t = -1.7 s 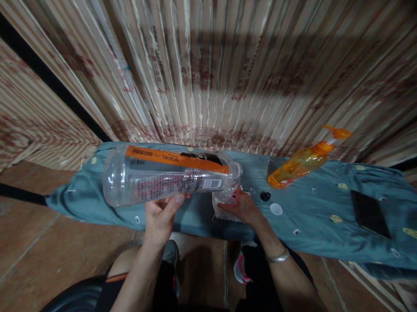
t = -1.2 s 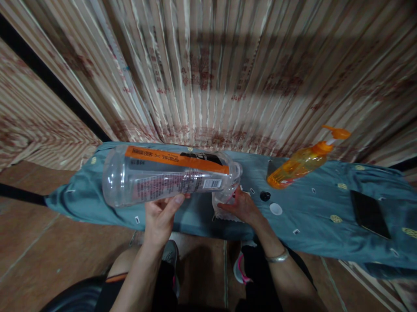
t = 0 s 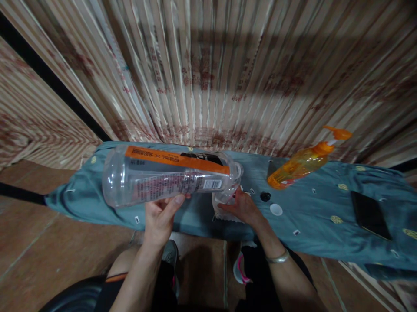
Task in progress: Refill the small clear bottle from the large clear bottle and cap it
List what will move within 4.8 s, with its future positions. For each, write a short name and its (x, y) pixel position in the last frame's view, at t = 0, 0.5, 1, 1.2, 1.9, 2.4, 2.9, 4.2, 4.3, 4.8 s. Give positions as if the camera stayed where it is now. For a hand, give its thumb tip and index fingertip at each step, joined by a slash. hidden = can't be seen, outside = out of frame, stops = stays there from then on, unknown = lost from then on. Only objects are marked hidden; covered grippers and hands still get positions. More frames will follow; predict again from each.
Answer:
large clear bottle with orange and silver label: (171, 175) (171, 174) (172, 173) (173, 171) (176, 168) (174, 169) stops
left hand: (182, 194)/(183, 194) (181, 194)/(182, 192) (180, 191)/(176, 185) (180, 187)/(176, 182) (180, 183)/(177, 174) (179, 185)/(176, 177) (179, 186)/(176, 181) (177, 187)/(173, 204) (176, 187)/(172, 206) (180, 184)/(166, 202)

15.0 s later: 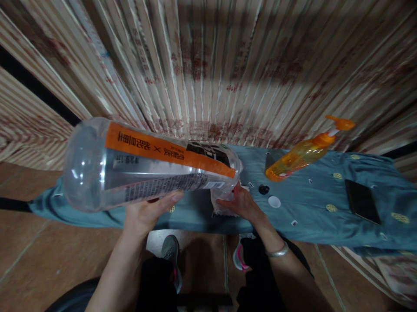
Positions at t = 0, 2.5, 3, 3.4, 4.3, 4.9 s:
large clear bottle with orange and silver label: (159, 166) (157, 162) (162, 161) (154, 156) (189, 166) (173, 172)
left hand: (174, 190)/(168, 190) (177, 192)/(179, 191) (185, 192)/(179, 191) (175, 179)/(173, 186) (172, 183)/(191, 176) (168, 190)/(186, 178)

